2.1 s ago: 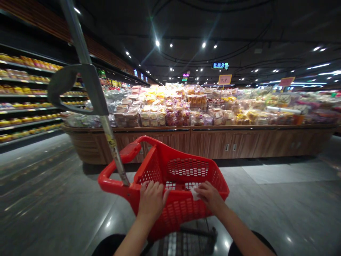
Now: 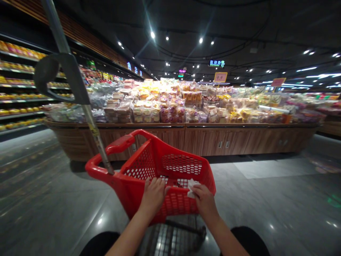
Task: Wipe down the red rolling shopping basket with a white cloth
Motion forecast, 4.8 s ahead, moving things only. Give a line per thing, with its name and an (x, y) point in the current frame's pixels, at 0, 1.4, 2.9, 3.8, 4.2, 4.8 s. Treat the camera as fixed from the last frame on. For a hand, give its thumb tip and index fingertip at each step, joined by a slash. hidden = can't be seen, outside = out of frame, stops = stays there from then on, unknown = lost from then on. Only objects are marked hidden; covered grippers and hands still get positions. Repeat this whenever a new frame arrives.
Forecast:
red shopping cart with flag: (159, 176) (156, 176) (152, 174) (152, 175) (152, 176) (151, 177)
white cloth: (192, 188) (202, 197) (200, 193) (197, 197) (200, 184) (196, 201)
left hand: (167, 186)/(166, 187) (193, 197)/(191, 193) (187, 204)/(184, 205) (181, 207)/(178, 209) (178, 209)/(175, 212) (174, 215)/(171, 218)
right hand: (193, 192)/(185, 187) (205, 197)/(204, 198) (201, 196)/(202, 200) (199, 192)/(200, 197) (200, 183)/(202, 188) (198, 195)/(199, 199)

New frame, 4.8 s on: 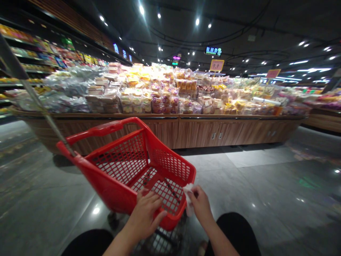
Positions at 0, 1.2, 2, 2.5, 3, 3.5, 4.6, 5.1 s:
red shopping cart with flag: (140, 173) (145, 175) (144, 177) (145, 179) (150, 179) stops
white cloth: (189, 194) (195, 180) (192, 185) (185, 193) (182, 199) (180, 195) (171, 188) (161, 203)
left hand: (165, 211)/(161, 213) (179, 211)/(176, 216) (173, 219)/(170, 226) (159, 229)/(155, 238) (173, 218)/(170, 220) (169, 217)/(167, 223) (157, 229)/(156, 236) (151, 233)/(143, 237)
right hand: (191, 188)/(191, 192) (194, 181)/(196, 185) (193, 185)/(195, 189) (188, 193)/(190, 195) (183, 198)/(186, 201) (181, 195)/(183, 197) (173, 190)/(168, 191) (164, 204)/(157, 210)

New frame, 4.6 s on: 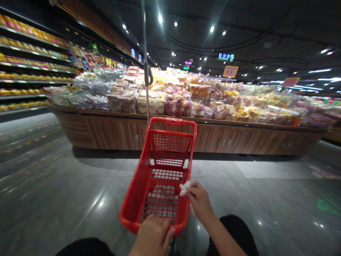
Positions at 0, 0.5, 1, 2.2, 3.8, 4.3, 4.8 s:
red shopping cart with flag: (163, 178) (163, 178) (161, 178) (163, 177) (158, 176) (156, 175) (156, 173)
white cloth: (184, 188) (176, 201) (182, 175) (176, 185) (175, 173) (184, 162) (189, 157)
left hand: (171, 227)/(168, 233) (164, 230)/(157, 233) (155, 226)/(149, 230) (164, 212)/(163, 214) (161, 189)/(157, 195) (157, 186)/(155, 188) (154, 182)/(151, 186)
right hand: (186, 190)/(181, 191) (179, 203)/(172, 207) (183, 178)/(178, 178) (179, 185)/(174, 183) (180, 173)/(174, 173) (187, 165)/(181, 163) (192, 159)/(187, 158)

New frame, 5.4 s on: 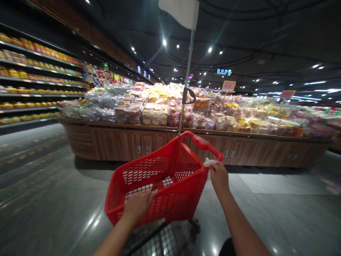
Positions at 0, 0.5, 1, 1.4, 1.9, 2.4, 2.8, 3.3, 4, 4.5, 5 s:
red shopping cart with flag: (161, 185) (162, 185) (161, 185) (160, 182) (159, 180) (159, 179) (159, 178) (157, 182) stops
white cloth: (209, 164) (210, 165) (211, 167) (192, 174) (202, 172) (207, 181) (214, 176) (195, 174) (213, 175) (216, 172) (211, 186)
left hand: (155, 192)/(150, 198) (151, 193)/(147, 198) (145, 190)/(141, 197) (185, 176)/(181, 182) (185, 177)/(181, 182) (183, 178)/(177, 184) (182, 178)/(176, 183) (180, 181)/(175, 184) (176, 182)/(172, 185) stops
right hand: (210, 165)/(205, 164) (211, 167)/(207, 165) (214, 170)/(209, 166) (194, 179)/(188, 174) (209, 176)/(204, 172) (212, 183)/(209, 182) (218, 178)/(215, 176) (201, 171)/(197, 172) (208, 172)/(204, 176) (217, 173)/(214, 177) (217, 188)/(213, 187)

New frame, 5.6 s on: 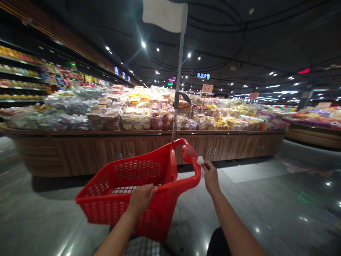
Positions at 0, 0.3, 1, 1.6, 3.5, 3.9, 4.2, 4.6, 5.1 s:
red shopping cart with flag: (139, 188) (141, 188) (141, 187) (143, 187) (146, 182) (146, 181) (147, 181) (149, 179) (151, 178)
white cloth: (200, 161) (194, 169) (193, 180) (182, 168) (169, 180) (167, 181) (171, 168) (178, 174) (186, 174)
left hand: (156, 188)/(153, 193) (151, 189)/(149, 195) (180, 188)/(172, 188) (172, 192)/(164, 191) (174, 188)/(166, 193) (172, 188)/(165, 191) (171, 189)/(163, 195) (169, 190)/(161, 195) (166, 192)/(158, 197)
right hand: (204, 163)/(201, 164) (197, 170)/(193, 169) (187, 175)/(184, 182) (184, 169)/(182, 175) (165, 173)/(168, 174) (168, 177)/(168, 181) (178, 168)/(172, 173) (183, 180)/(176, 177) (188, 178)/(186, 176)

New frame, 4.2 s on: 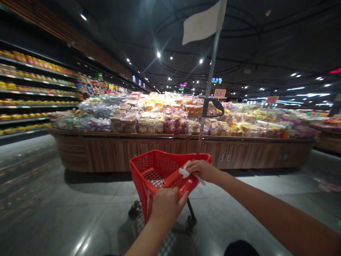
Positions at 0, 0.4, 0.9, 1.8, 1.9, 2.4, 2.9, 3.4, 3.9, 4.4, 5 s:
white cloth: (185, 171) (192, 177) (199, 178) (198, 161) (194, 161) (175, 183) (174, 186) (176, 178) (180, 171) (199, 165) (192, 167)
left hand: (185, 191)/(177, 197) (183, 193)/(175, 197) (181, 194)/(173, 198) (184, 197)/(172, 199) (183, 198)/(172, 199) (179, 197)/(170, 199) (179, 197)/(171, 195) (178, 197)/(169, 199) (177, 198)/(167, 201) (164, 200)/(159, 196) (169, 189)/(165, 173)
right hand: (192, 171)/(186, 176) (197, 184)/(190, 180) (202, 183)/(200, 180) (201, 160)/(198, 162) (197, 161)/(194, 163) (178, 175)/(173, 181) (178, 180)/(173, 187) (181, 177)/(176, 183) (187, 174)/(180, 177) (204, 167)/(200, 172) (196, 171)/(190, 171)

